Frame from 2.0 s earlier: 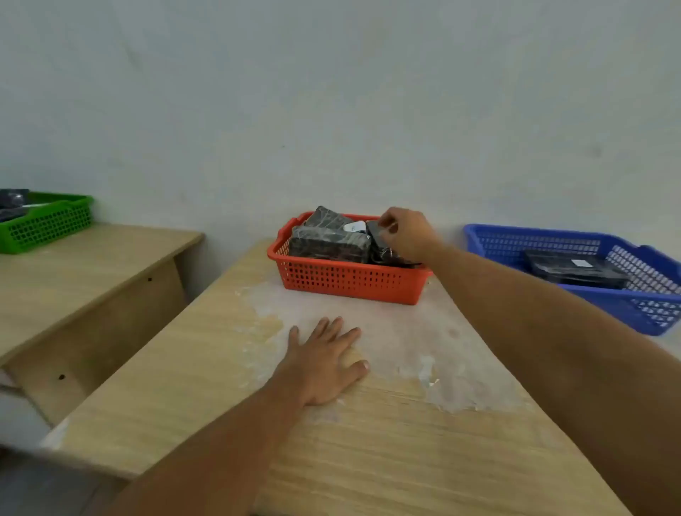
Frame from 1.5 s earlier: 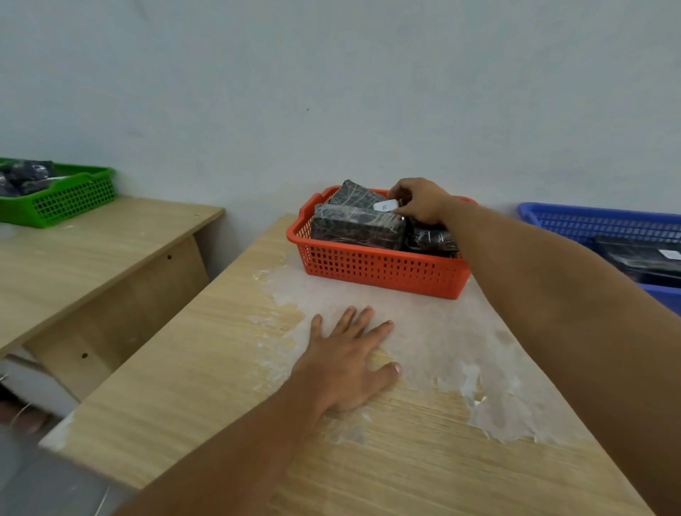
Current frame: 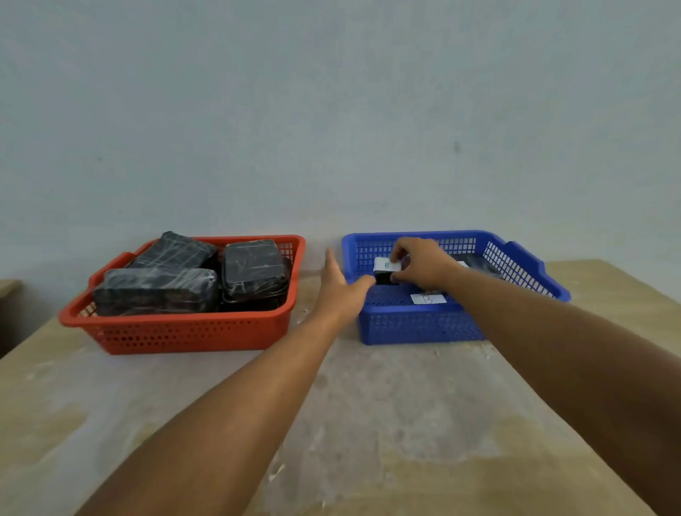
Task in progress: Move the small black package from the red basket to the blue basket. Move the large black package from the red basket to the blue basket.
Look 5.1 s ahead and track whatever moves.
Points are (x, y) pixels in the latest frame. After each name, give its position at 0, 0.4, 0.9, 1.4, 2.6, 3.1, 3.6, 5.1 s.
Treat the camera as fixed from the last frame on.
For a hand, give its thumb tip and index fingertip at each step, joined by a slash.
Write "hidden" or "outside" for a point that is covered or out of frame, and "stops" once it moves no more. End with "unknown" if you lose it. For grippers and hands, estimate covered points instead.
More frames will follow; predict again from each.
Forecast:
small black package labeled B: (387, 270) (369, 270) (365, 268) hidden hidden (367, 269) stops
large flat black package labeled B: (254, 268) (254, 268) (254, 268) (254, 268) (288, 223) (431, 250) (449, 291) (470, 292)
left hand: (375, 280)/(341, 249) (359, 297)/(366, 266) (356, 269)/(353, 256) (205, 281)/(196, 250) (201, 291)/(190, 262) (352, 274)/(339, 240) (363, 296)/(351, 251) (78, 304)/(65, 291)
right hand: (392, 279)/(395, 263) (379, 271)/(376, 261) (373, 277)/(378, 270) (271, 274)/(274, 257) (301, 247)/(311, 239) (464, 231)/(466, 246) (492, 277)/(497, 259) (181, 301)/(212, 268)

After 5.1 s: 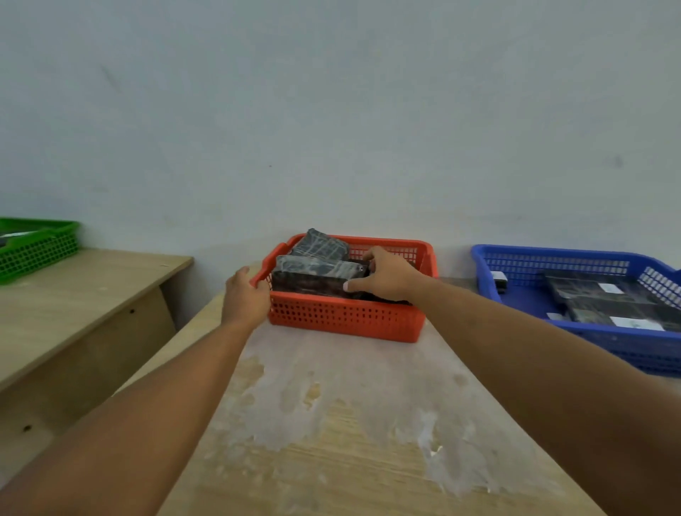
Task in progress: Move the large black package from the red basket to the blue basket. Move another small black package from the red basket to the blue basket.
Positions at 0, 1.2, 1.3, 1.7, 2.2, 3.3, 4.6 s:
large gray-black wrapped package labeled B: (318, 276) (355, 253) (359, 248) (453, 247) (611, 253) (615, 272) (605, 266)
left hand: (259, 280)/(248, 269) (262, 278)/(260, 271) (261, 278)/(258, 272) (281, 265)/(270, 243) (505, 273)/(479, 255) (504, 292)/(487, 255) (343, 277)/(336, 277)
right hand: (343, 288)/(361, 263) (383, 274)/(398, 238) (385, 270)/(401, 240) (475, 214)/(468, 220) (577, 206)/(602, 207) (635, 296)/(609, 264) (387, 310)/(381, 269)

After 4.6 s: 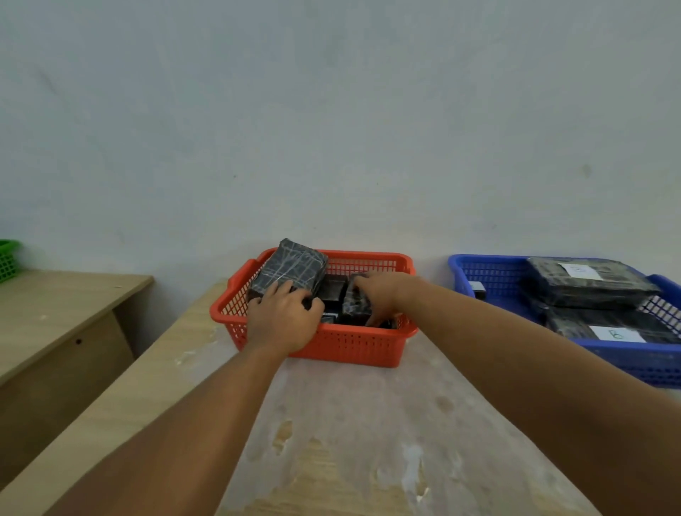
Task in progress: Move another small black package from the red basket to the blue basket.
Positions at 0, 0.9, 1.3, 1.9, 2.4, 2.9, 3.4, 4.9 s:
large black package labeled A: (360, 299) (375, 277) (374, 284) (371, 300) (371, 294) stops
small black package labeled B: hidden hidden hidden hidden hidden hidden (378, 313) (469, 270)
left hand: (316, 296)/(308, 295) (340, 324)/(305, 335) (339, 324)/(306, 336) (339, 320)/(303, 338) (339, 317)/(304, 339) (338, 316)/(303, 339) (339, 315)/(303, 339) (334, 284)/(326, 304)
right hand: (365, 329)/(357, 284) (385, 236)/(386, 234) (387, 253)/(373, 241) (361, 296)/(354, 288) (389, 318)/(366, 325) (384, 322)/(364, 331) (380, 316)/(363, 301) (458, 265)/(463, 248)

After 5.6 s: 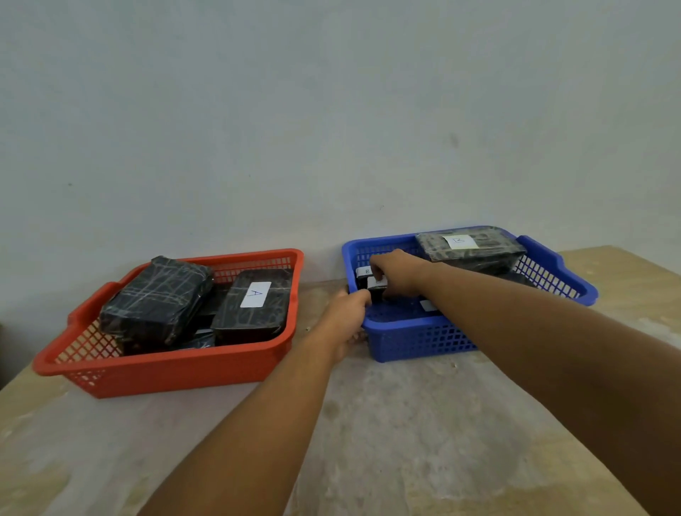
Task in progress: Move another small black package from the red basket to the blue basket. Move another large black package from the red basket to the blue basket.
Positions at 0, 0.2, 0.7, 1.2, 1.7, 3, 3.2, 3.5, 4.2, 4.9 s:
large thick black package labeled B: (156, 299) (156, 299) (156, 299) (156, 299) (159, 296) (270, 240) (318, 220) (431, 244) (430, 290) (459, 283)
left hand: (368, 305)/(374, 298) (368, 304)/(373, 296) (370, 289)/(365, 278) (202, 299)/(215, 286) (113, 331)/(95, 306) (115, 337)/(112, 312) (139, 316)/(132, 284) (327, 269)/(329, 250) (376, 299)/(365, 266) (369, 303)/(366, 268)
right hand: (384, 297)/(381, 277) (379, 294)/(374, 277) (395, 289)/(379, 273) (379, 278)/(369, 262) (158, 329)/(170, 293) (271, 209)/(285, 215) (326, 183)/(328, 190) (407, 192)/(410, 200) (436, 312)/(422, 284) (471, 275)/(509, 295)

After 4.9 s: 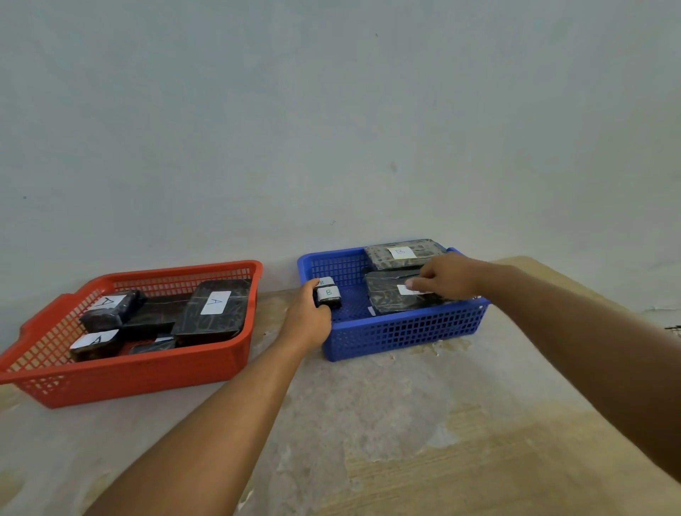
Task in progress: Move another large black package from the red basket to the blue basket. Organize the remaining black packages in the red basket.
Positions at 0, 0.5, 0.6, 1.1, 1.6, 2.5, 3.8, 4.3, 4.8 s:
large thick black package labeled B: (404, 290) (408, 284) (407, 285) (443, 281) (443, 281) hidden hidden hidden hidden
medium black package labeled A: (156, 314) (156, 314) (156, 314) (156, 314) (140, 318) (153, 301) (105, 317) stops
small black package labeled A: (152, 346) (152, 346) (152, 346) (152, 346) (152, 346) (152, 346) (139, 346) (130, 328) (138, 344)
left hand: (320, 307)/(317, 276) (319, 305)/(316, 277) (323, 299)/(311, 275) (134, 310)/(143, 301) (83, 334)/(75, 310) stops
right hand: (402, 280)/(434, 296) (384, 308)/(414, 283) (378, 308)/(411, 276) (245, 307)/(261, 301) (156, 337)/(168, 302) (165, 281)/(165, 271) (152, 349)/(150, 340) (148, 332)/(126, 304) (140, 341)/(141, 326)

